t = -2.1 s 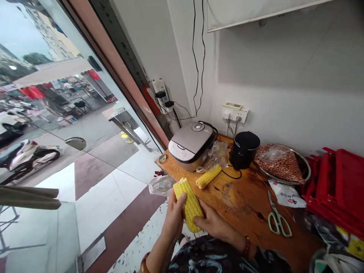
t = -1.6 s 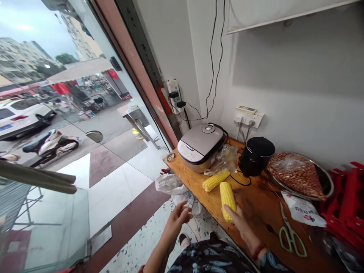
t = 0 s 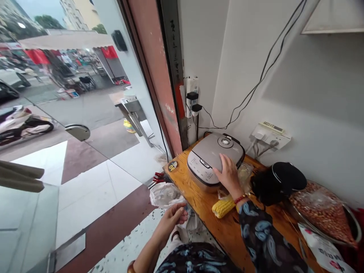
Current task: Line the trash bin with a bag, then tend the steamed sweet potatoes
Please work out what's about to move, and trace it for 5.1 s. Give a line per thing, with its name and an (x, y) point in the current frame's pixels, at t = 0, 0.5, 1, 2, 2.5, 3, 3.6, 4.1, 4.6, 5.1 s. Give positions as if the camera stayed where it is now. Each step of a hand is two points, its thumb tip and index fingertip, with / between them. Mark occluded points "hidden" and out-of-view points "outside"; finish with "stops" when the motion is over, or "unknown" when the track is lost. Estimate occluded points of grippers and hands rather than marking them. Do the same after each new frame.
rice cooker lid: (220, 150) (217, 149) (216, 135) (237, 122) stops
left hand: (186, 207)/(187, 206) (158, 174)/(162, 177) (156, 169)/(160, 172) (174, 174)/(175, 177) (162, 176)/(165, 179) (157, 176)/(160, 179) (150, 177)/(153, 180) (153, 175)/(156, 179) stops
right hand: (216, 167)/(222, 154) (202, 160)/(209, 145) (213, 141)/(217, 133) (220, 151)/(222, 147) (211, 152)/(216, 147) (210, 148)/(213, 147) (212, 144)/(213, 143) (212, 144)/(213, 143) (210, 145)/(208, 140) (208, 148)/(206, 142)

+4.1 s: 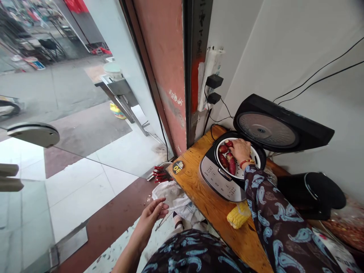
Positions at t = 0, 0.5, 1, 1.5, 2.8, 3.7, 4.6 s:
plump round red sweet potato: hidden hidden hidden hidden (237, 182) (254, 196) (257, 166)
left hand: (164, 201)/(166, 199) (167, 200)/(169, 198) (167, 201)/(169, 198) (168, 201)/(170, 199) (237, 195)/(232, 182) (249, 210)/(248, 196) (208, 207)/(198, 189)
right hand: (231, 146)/(231, 145) (229, 149)/(228, 142) (227, 152)/(224, 145) (226, 152)/(222, 146) (246, 191)/(242, 173) (268, 204)/(258, 186) (255, 168)/(256, 161)

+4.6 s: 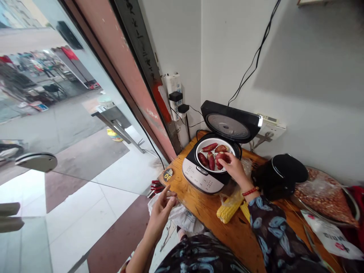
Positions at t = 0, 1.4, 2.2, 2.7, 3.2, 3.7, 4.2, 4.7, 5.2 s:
brownish tapered sweet potato: (221, 149) (218, 149) (208, 179) (205, 183) (204, 185) (205, 169) (219, 152) hidden hidden
left hand: (174, 196)/(172, 185) (151, 208)/(152, 199) (206, 186)/(206, 183) (213, 199)/(204, 185) (210, 198)/(203, 188) (204, 192)/(196, 177) (175, 192)/(173, 184) (165, 187)/(165, 181) (169, 184)/(166, 177)
right hand: (219, 160)/(222, 155) (219, 151)/(219, 148) (212, 185)/(209, 174) (213, 191)/(208, 177) (207, 194)/(203, 179) (207, 174)/(207, 162) (218, 152)/(214, 150) (210, 151)/(207, 149) (210, 150)/(208, 149)

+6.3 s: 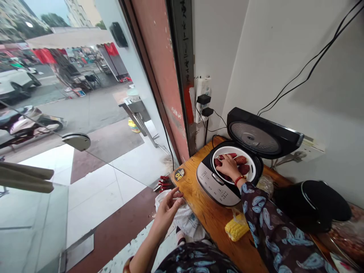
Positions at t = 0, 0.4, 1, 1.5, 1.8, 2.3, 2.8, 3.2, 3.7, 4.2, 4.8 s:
long red sweet potato: (230, 156) (230, 156) (225, 157) (228, 160) (237, 184) (260, 201) (271, 206) (278, 217) (236, 183) (231, 153) (232, 156)
left hand: (182, 196)/(180, 188) (186, 195)/(186, 187) (182, 194)/(181, 186) (201, 181)/(197, 171) (237, 195)/(237, 169) (264, 213)/(262, 192) (273, 213)/(269, 194) (289, 237)/(267, 200) (235, 188)/(233, 179) (228, 158)/(231, 150) (196, 175)/(193, 173)
right hand: (219, 166)/(220, 163) (219, 165)/(221, 165) (230, 157)/(227, 156) (229, 162)/(225, 156) (248, 183)/(235, 179) (267, 215)/(254, 194) (282, 221)/(273, 197) (292, 250)/(288, 207) (242, 191)/(242, 180) (239, 154)/(235, 146) (311, 139)/(323, 122)

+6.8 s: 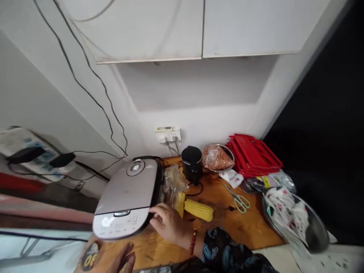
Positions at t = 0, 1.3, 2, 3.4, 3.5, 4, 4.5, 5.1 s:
white printed salt packet: (287, 209) (287, 209) (287, 209) (333, 222) (333, 223) (335, 242) outside (317, 251)
right hand: (152, 223)/(148, 213) outside outside outside outside outside outside outside

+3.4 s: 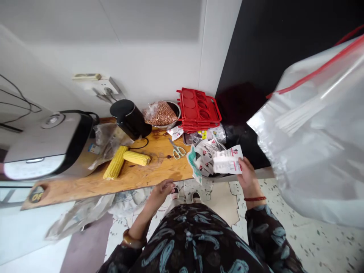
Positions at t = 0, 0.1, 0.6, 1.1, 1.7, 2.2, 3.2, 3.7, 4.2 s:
white printed salt packet: (227, 161) (221, 160) (204, 170) (211, 183) (192, 177) (214, 155) (209, 159) (204, 164) (196, 157)
steel bowl holding packets: (209, 159) (209, 159) (209, 159) (209, 159) (209, 159) (209, 159) (214, 162) (207, 166) (200, 159)
pale green-handled scissors: (177, 149) (177, 149) (177, 149) (177, 149) (177, 149) (177, 149) (177, 149) (172, 150) (164, 145)
left hand: (174, 183)/(174, 181) (175, 179)/(175, 176) (196, 184)/(189, 167) (203, 183)/(212, 183) (196, 191)/(200, 185) (187, 188)/(187, 183) (184, 169)/(181, 166) (178, 166)/(178, 158) (174, 163)/(175, 158)
right hand: (237, 158)/(237, 158) (236, 157)/(233, 155) (225, 164)/(215, 162) (212, 185)/(207, 174) (203, 178)/(201, 170) (219, 157)/(219, 155) (218, 173)/(219, 175) (211, 178)/(213, 180) (205, 167)/(204, 170)

